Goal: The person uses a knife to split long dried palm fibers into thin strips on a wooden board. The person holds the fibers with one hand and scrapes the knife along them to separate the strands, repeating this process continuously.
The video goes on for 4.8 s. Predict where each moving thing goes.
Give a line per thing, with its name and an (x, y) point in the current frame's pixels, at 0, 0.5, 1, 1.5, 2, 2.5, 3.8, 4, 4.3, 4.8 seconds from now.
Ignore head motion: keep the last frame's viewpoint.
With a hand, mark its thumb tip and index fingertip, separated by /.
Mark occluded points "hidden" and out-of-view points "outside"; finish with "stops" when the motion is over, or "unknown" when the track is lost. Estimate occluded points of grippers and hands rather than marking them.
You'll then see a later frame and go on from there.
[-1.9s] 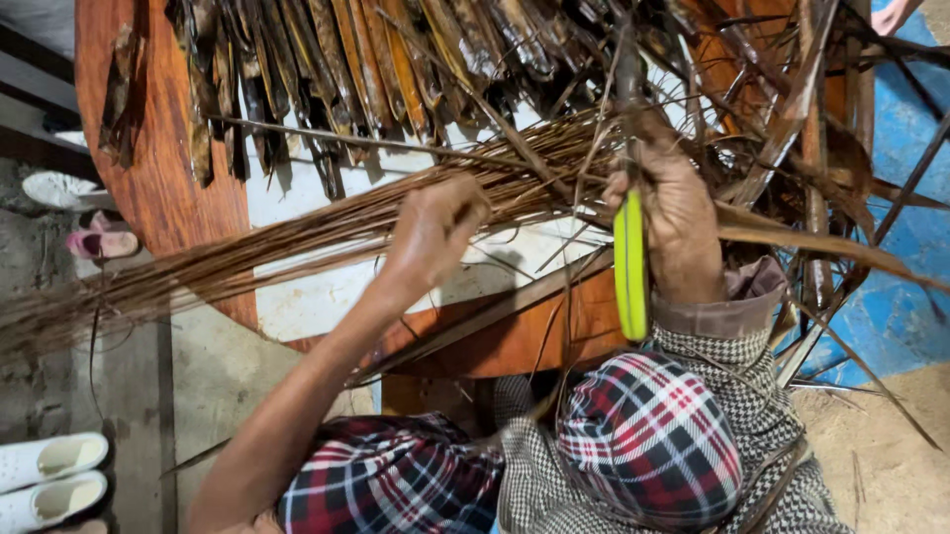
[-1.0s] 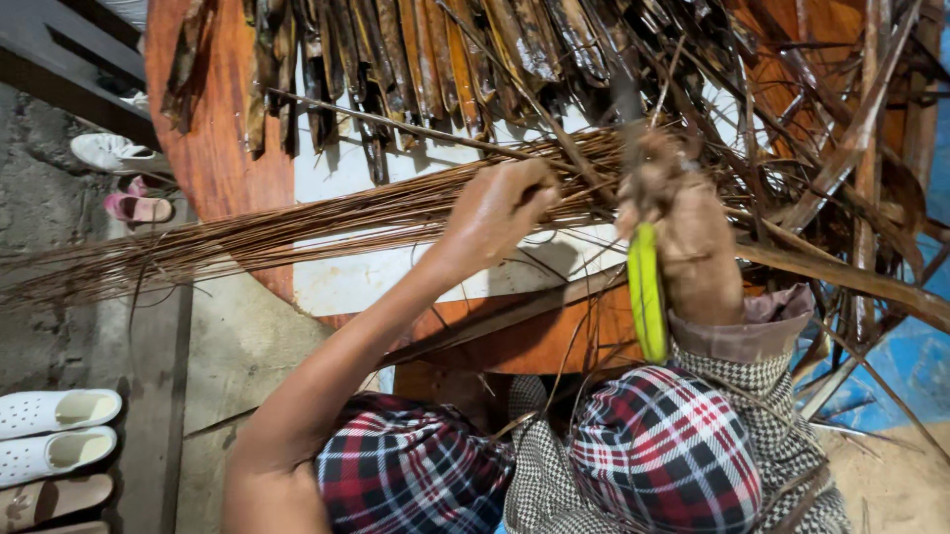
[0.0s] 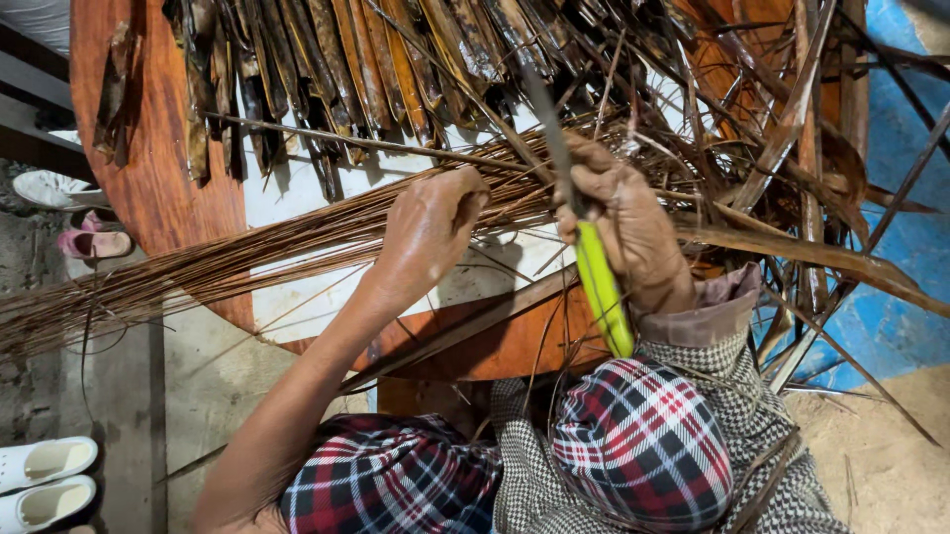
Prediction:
knife with lime-green handle: (579, 215) (602, 204) (601, 203) (599, 201) (598, 201) (596, 201) (590, 208) (600, 206) (664, 174) (642, 184)
thin brown palm rib: (423, 237) (425, 208) (210, 120) (200, 166) (298, 164) hidden hidden hidden hidden hidden
long narrow palm leaf strip: (445, 154) (445, 154) (445, 154) (445, 154) (445, 154) (445, 154) (511, 110) (532, 125) (585, 79) hidden
left hand: (480, 203)/(484, 199) (429, 165)/(438, 170) (31, 47)/(35, 40) (103, 160)/(107, 150) (329, 166)/(317, 169) (470, 191)/(498, 226) (520, 81)/(539, 79) (560, 106)/(564, 107) (493, 103)/(526, 73) (427, 98)/(407, 85)
right hand: (576, 170)/(561, 140) (609, 154)/(592, 128) (600, 162)/(589, 139) (603, 161)/(588, 142) (598, 161)/(583, 141) (594, 164)/(580, 143) (586, 174)/(579, 167) (600, 164)/(590, 180) (686, 209)/(655, 150) (647, 162)/(630, 144)

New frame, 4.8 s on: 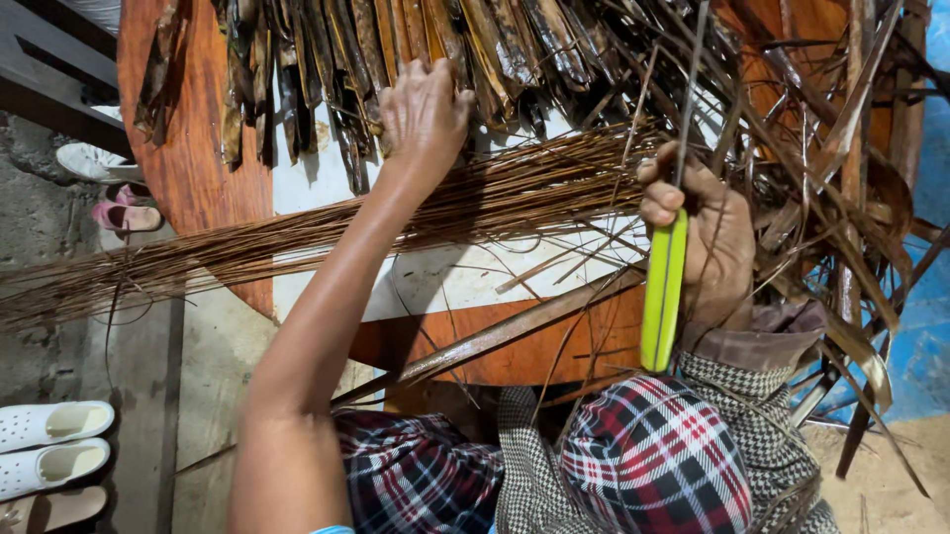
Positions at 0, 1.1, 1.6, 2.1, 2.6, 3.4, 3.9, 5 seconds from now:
knife with lime-green handle: (677, 196) (645, 200) (641, 200) (644, 204) (647, 207) (637, 208) stops
left hand: (463, 96)/(444, 82) (356, 34)/(365, 19) (451, 113)/(459, 79) (430, 24)/(435, 16) (445, 4)/outside outside (449, 7)/outside (452, 61)/(417, 0)
right hand: (684, 174)/(667, 154) (655, 173)/(647, 150) (652, 175)/(652, 154) (654, 173)/(649, 157) (658, 176)/(650, 160) (644, 177)/(640, 160) stops

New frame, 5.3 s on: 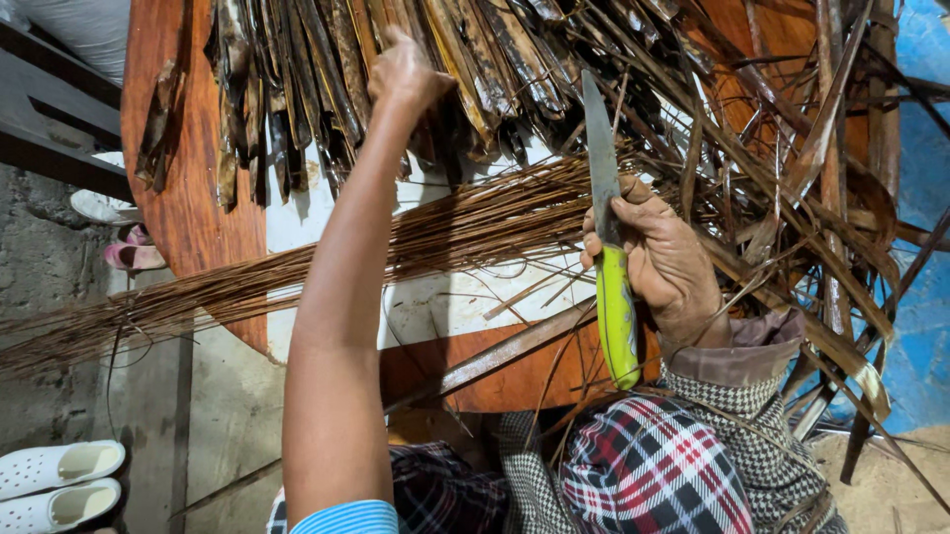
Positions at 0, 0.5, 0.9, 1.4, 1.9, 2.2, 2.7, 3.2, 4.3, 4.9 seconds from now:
knife with lime-green handle: (609, 233) (609, 233) (610, 232) (607, 231) (608, 232) (606, 231) (603, 233) (599, 243) (572, 253) (568, 255)
long folded brown palm leaf: hidden hidden hidden hidden hidden hidden (427, 6) (631, 52) (567, 54) (556, 58)
left hand: (450, 82)/(389, 38) (454, 71)/(375, 49) (418, 82)/(385, 59) (382, 75)/(374, 46) (369, 3)/(377, 27) (323, 57)/outside outside/(418, 32) (486, 128)/(497, 114) (465, 132)/(483, 131) (463, 123)/(469, 120)
right hand: (613, 203)/(606, 189) (613, 201)/(604, 190) (614, 201)/(607, 185) (613, 200)/(611, 185) (613, 200)/(612, 182) (611, 200)/(606, 184) (609, 201)/(607, 185) (597, 199)/(590, 164) (558, 211)/(551, 154) (552, 216)/(545, 158)

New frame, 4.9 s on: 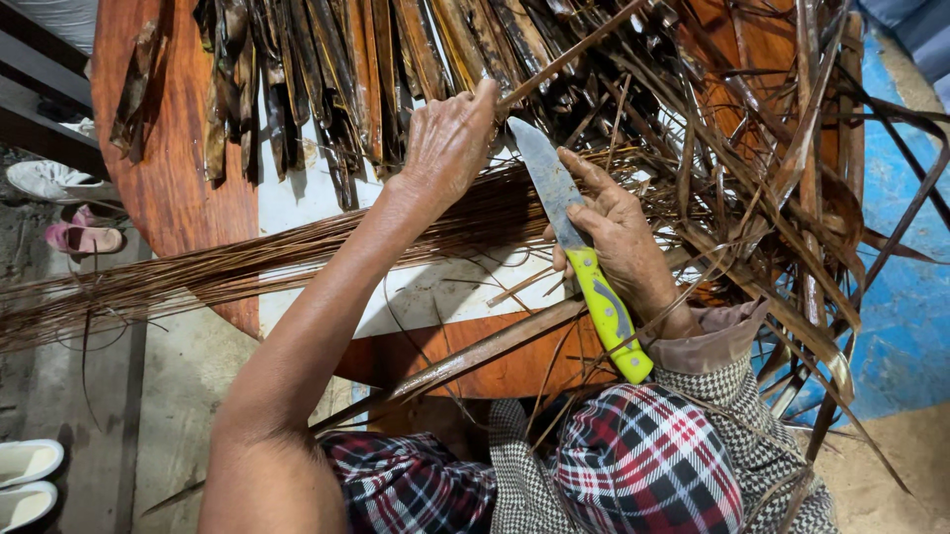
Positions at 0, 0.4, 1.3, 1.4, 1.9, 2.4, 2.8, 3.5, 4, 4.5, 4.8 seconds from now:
knife with lime-green handle: (579, 248) (577, 248) (577, 250) (578, 252) (586, 244) (640, 221) (623, 225) (635, 224) (624, 225) (624, 229) (630, 223)
long folded brown palm leaf: (572, 53) (587, 63) (582, 59) (582, 60) (623, 76) (630, 135) (608, 138) (542, 156) (532, 155) (481, 181) (441, 175)
left hand: (473, 112)/(481, 110) (480, 120)/(488, 118) (488, 126)/(489, 120) (485, 131)/(487, 127) (532, 180)/(537, 172) (450, 171)/(454, 174) (512, 166)/(515, 153) (500, 156)/(511, 156) (525, 152)/(533, 154) (539, 158)/(546, 160) (502, 165)/(498, 165)
right hand: (566, 208)/(559, 152) (564, 209)/(558, 151) (559, 210)/(551, 155) (560, 211)/(550, 154) (571, 204)/(572, 146) (653, 176)/(654, 134) (628, 183)/(635, 139) (642, 183)/(651, 133) (631, 188)/(642, 142) (633, 186)/(640, 141) (641, 185)/(650, 142)

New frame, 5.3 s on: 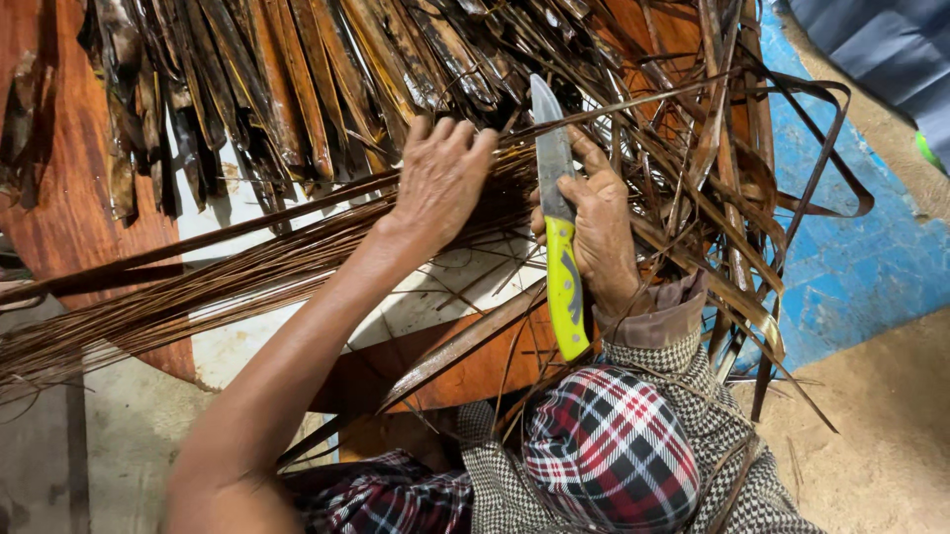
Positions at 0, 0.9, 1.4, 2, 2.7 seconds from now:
knife with lime-green handle: (560, 218) (551, 224) (596, 195) (573, 208) (558, 214)
long folded brown palm leaf: (349, 193) (258, 212) (446, 179) (520, 146) (600, 102)
left hand: (488, 162)/(483, 153) (399, 126)/(413, 137) (448, 172)/(444, 196) (452, 158)/(448, 166) (462, 189)/(459, 179)
right hand: (558, 177)/(563, 132) (546, 185)/(539, 147) (598, 155)/(602, 135) (568, 167)/(570, 150) (556, 175)/(553, 143)

